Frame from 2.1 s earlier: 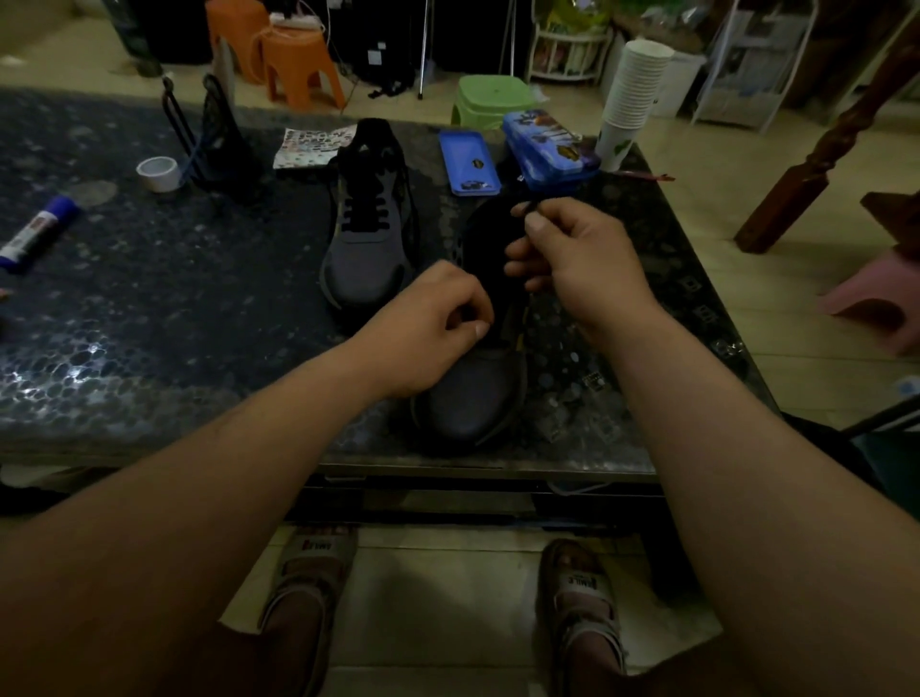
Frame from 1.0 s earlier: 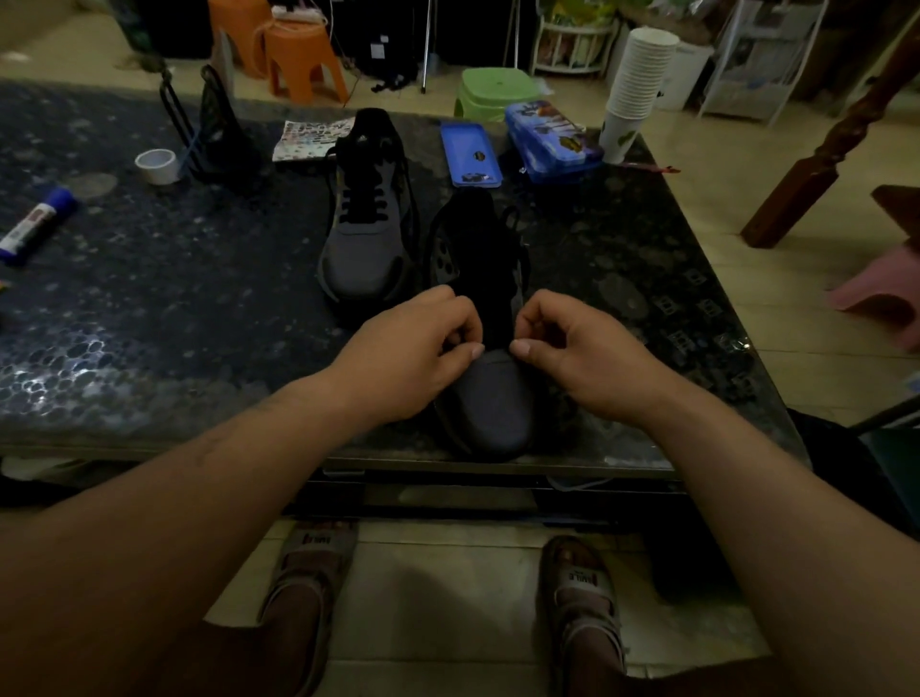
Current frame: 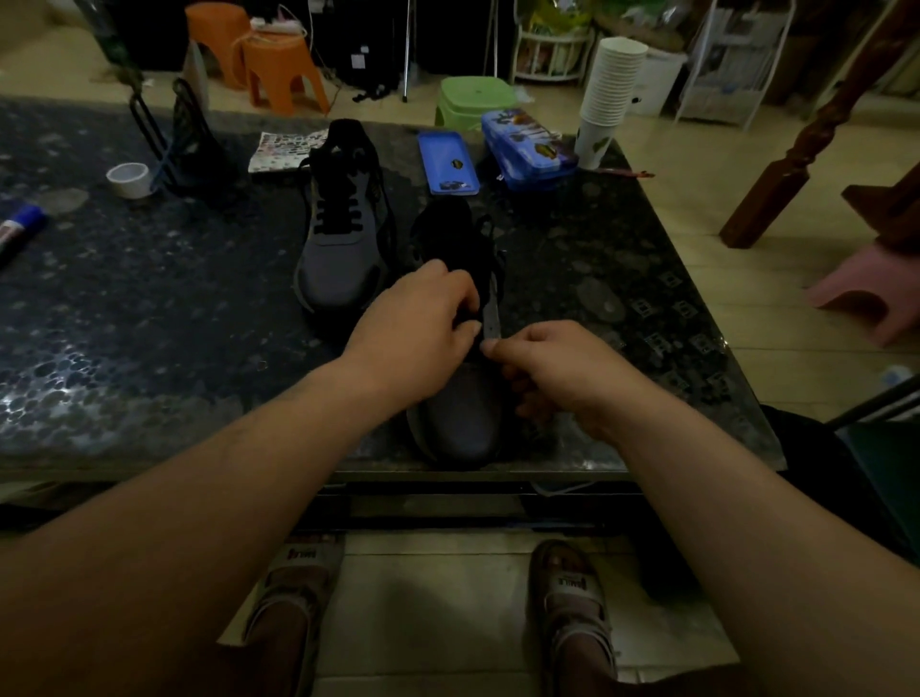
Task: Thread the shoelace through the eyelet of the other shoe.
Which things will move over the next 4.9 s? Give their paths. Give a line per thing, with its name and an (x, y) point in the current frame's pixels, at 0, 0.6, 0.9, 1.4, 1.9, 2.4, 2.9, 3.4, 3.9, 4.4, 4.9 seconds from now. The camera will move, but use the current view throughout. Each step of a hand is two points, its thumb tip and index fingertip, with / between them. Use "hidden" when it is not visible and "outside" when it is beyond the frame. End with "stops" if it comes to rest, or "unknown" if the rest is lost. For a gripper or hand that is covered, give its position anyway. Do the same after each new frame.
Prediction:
black shoelace: (483, 339) (489, 346) (490, 343) (487, 337) (490, 336) (487, 342) (461, 320) (470, 334) (477, 281) (465, 241) (435, 231)
left hand: (476, 323)/(471, 308) (496, 342)/(493, 348) (499, 339)/(501, 345) (472, 324)/(459, 331) (484, 341)/(475, 350) (475, 338)/(466, 351) (427, 245)/(430, 272) (460, 328)/(425, 335) (448, 282)/(443, 272) (416, 272)/(410, 272) (365, 265)/(359, 270)
right hand: (486, 346)/(494, 366) (491, 348)/(502, 377) (498, 351)/(512, 375) (506, 351)/(517, 382) (499, 349)/(509, 378) (499, 345)/(501, 371) (511, 342)/(502, 355) (480, 330)/(503, 358) (498, 239)/(504, 257) (542, 130)/(519, 130) (529, 150)/(503, 169)

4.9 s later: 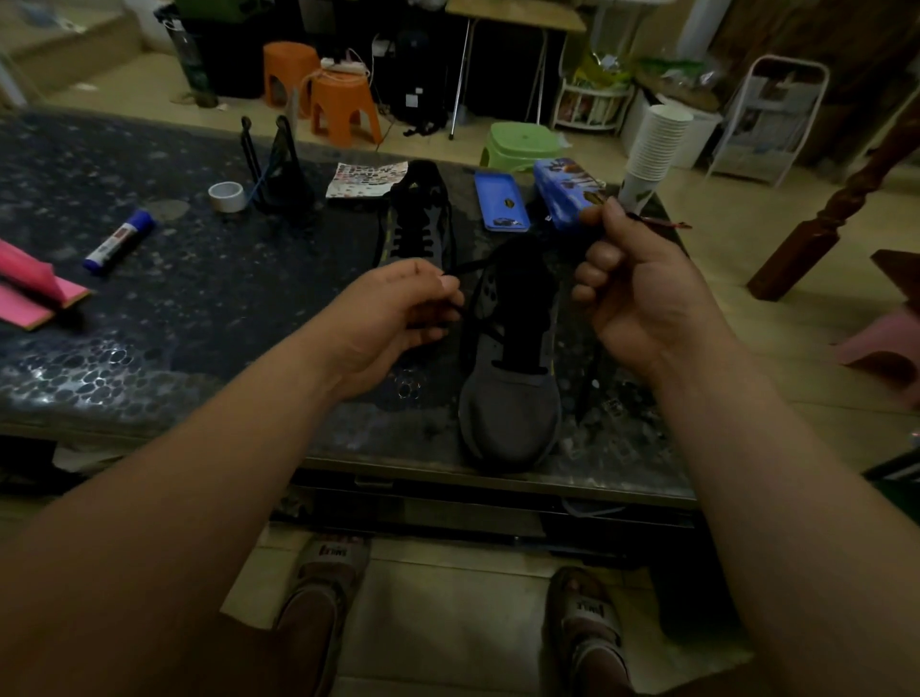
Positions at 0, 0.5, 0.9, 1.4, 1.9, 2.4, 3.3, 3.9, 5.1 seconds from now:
black shoelace: (517, 266) (507, 307) (474, 304) (488, 314) (496, 349) (498, 347) (503, 338) (513, 327) (551, 344)
left hand: (453, 289)/(451, 293) (419, 318)/(382, 358) (450, 300)/(453, 286) (471, 301)/(474, 315) (482, 334)/(479, 353) (486, 333)/(480, 352) (493, 330)/(483, 348) (485, 334)/(475, 352) (509, 347)/(486, 367)
right hand: (603, 207)/(580, 220) (620, 259)/(592, 267) (514, 256)/(478, 278) (568, 254)/(523, 285) (514, 350)/(501, 344) (514, 348)/(500, 343) (521, 337)/(515, 341) (531, 325)/(529, 323) (591, 314)/(596, 306)

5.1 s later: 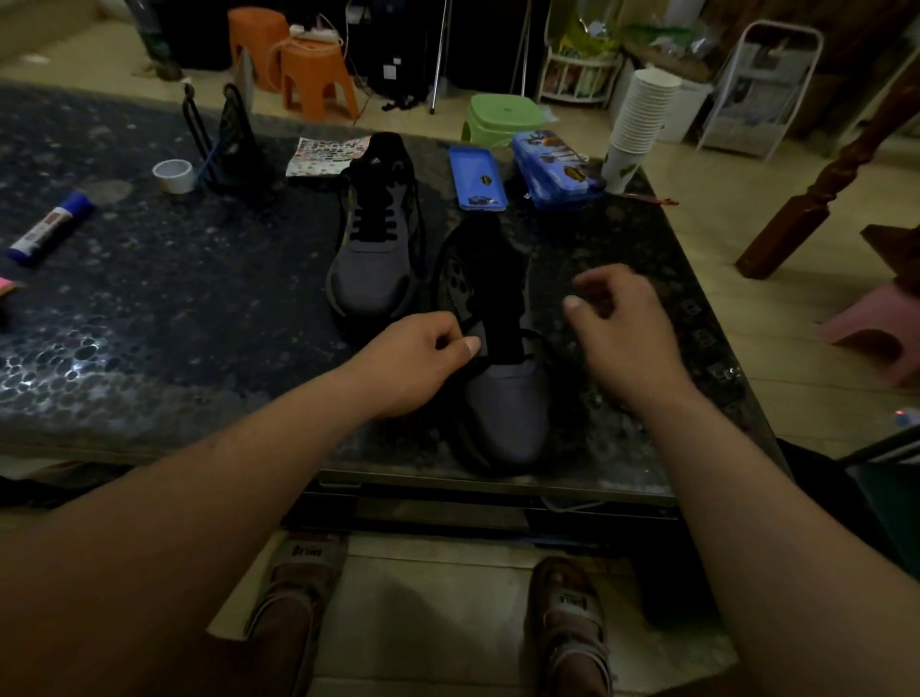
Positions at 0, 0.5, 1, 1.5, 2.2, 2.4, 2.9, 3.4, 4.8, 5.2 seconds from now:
black shoelace: (525, 333) (505, 344) (541, 327) (495, 339) (473, 333) (481, 325) (516, 324) (494, 339) (472, 335) (477, 335)
left hand: (477, 339)/(453, 361) (490, 338)/(457, 351) (482, 343)/(453, 354) (481, 342)/(452, 350) (445, 335)/(447, 358) (431, 335)/(438, 349) (422, 339)/(427, 304) (471, 371)/(457, 366) (438, 347)/(429, 379) (438, 337)/(430, 364)
right hand: (566, 301)/(572, 292) (512, 336)/(531, 349) (600, 308)/(589, 304) (506, 342)/(530, 333) (499, 317)/(505, 331) (540, 299)/(530, 321) (557, 311)/(553, 322) (508, 330)/(523, 335) (501, 330)/(493, 321) (510, 320)/(513, 337)

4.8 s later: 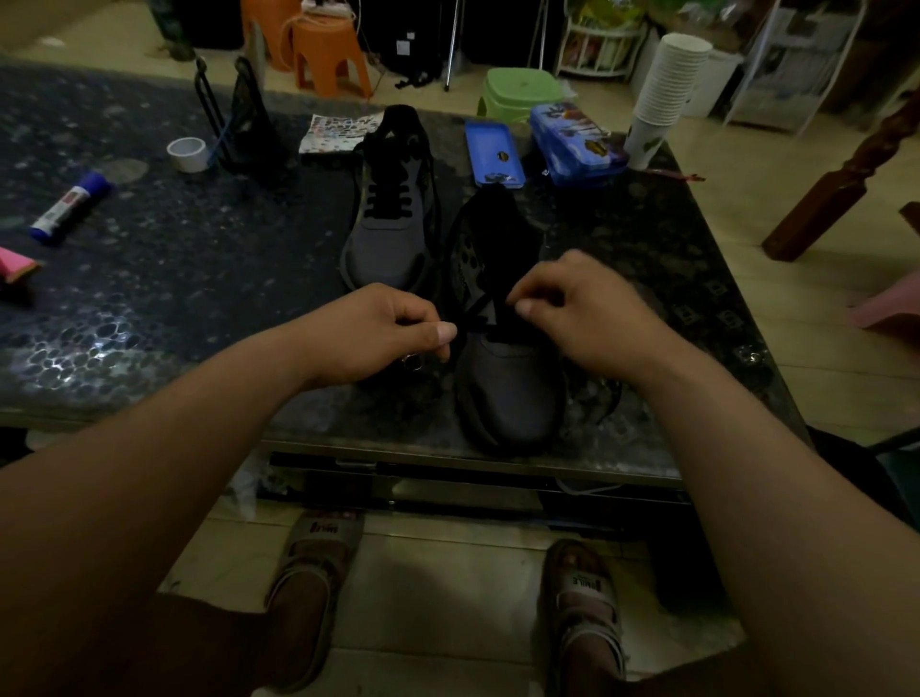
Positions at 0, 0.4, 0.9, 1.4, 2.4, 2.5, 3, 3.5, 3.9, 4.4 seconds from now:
black shoelace: (489, 313) (494, 313) (534, 298) (506, 317) (528, 350) (528, 348) (555, 318) (573, 323) (580, 353) (569, 345)
left hand: (454, 325)/(444, 357) (454, 315)/(446, 342) (475, 328)/(475, 337) (481, 326)/(480, 330) (467, 298)/(451, 307) (467, 279)/(455, 291) (488, 223)/(479, 243) (467, 222)/(416, 262) (544, 253)/(544, 260) (542, 265)/(521, 266)
right hand: (519, 308)/(510, 299) (528, 298)/(530, 316) (567, 271)/(559, 281) (527, 300)/(531, 309) (555, 377)/(565, 390) (556, 361)/(564, 377) (584, 221)/(577, 216) (671, 272)/(663, 263) (573, 248)/(579, 174) (553, 265)/(549, 280)

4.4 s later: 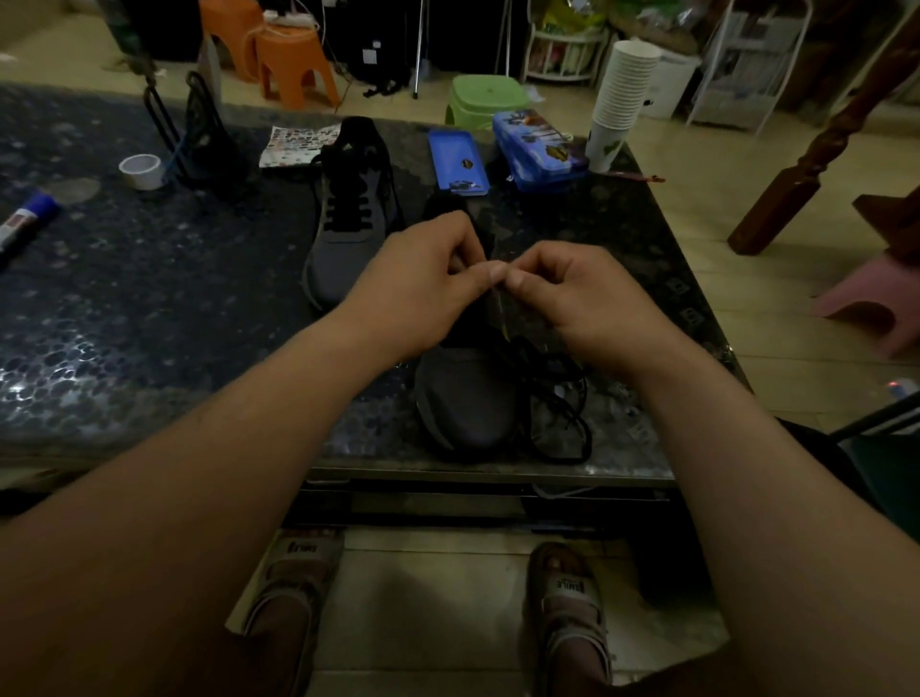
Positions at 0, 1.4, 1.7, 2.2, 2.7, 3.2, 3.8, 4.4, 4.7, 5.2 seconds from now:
grey and black sneaker: (467, 331) (465, 330) (462, 328) (461, 329) (457, 330) (457, 330) (442, 331) (447, 329) stops
black shoelace: (529, 352) (503, 333) (498, 328) (484, 317) (509, 325) (494, 330) (484, 339) (494, 336) (495, 336) (484, 329)
left hand: (498, 274)/(478, 276) (490, 314)/(491, 306) (491, 316)/(492, 313) (420, 275)/(427, 273) (450, 311)/(452, 302) (426, 267)/(431, 284) (448, 319)/(447, 307) (444, 301)/(441, 304) (455, 319)/(444, 320) (374, 258)/(392, 259)
right hand: (510, 273)/(506, 288) (511, 309)/(514, 322) (504, 308)/(506, 322) (499, 334)/(504, 343) (536, 280)/(533, 273) (505, 323)/(499, 316) (493, 325)/(489, 323) (507, 312)/(500, 310) (503, 310)/(496, 312) (512, 323)/(500, 319)

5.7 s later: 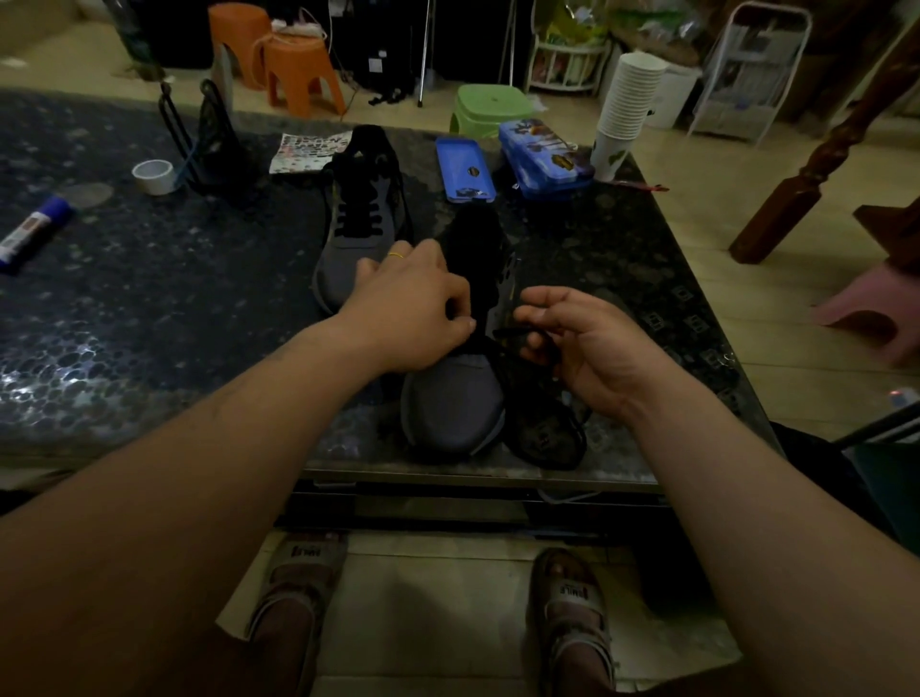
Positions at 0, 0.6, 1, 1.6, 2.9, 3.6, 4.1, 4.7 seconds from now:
black shoelace: (510, 338) (494, 338) (487, 335) (496, 339) (502, 336) (506, 337) (499, 341) (496, 340)
left hand: (480, 314)/(466, 313) (394, 269)/(426, 284) (400, 262)/(412, 284) (401, 268)/(407, 276) (484, 327)/(470, 315) (470, 306)/(456, 313) (439, 289)/(429, 293) (440, 285)/(429, 292)
right hand: (528, 320)/(522, 297) (518, 344)/(505, 322) (516, 345)/(497, 331) (530, 338)/(523, 340) (522, 314)/(506, 329) (520, 324)/(505, 337) (512, 341)/(509, 347) (504, 333)/(504, 343)

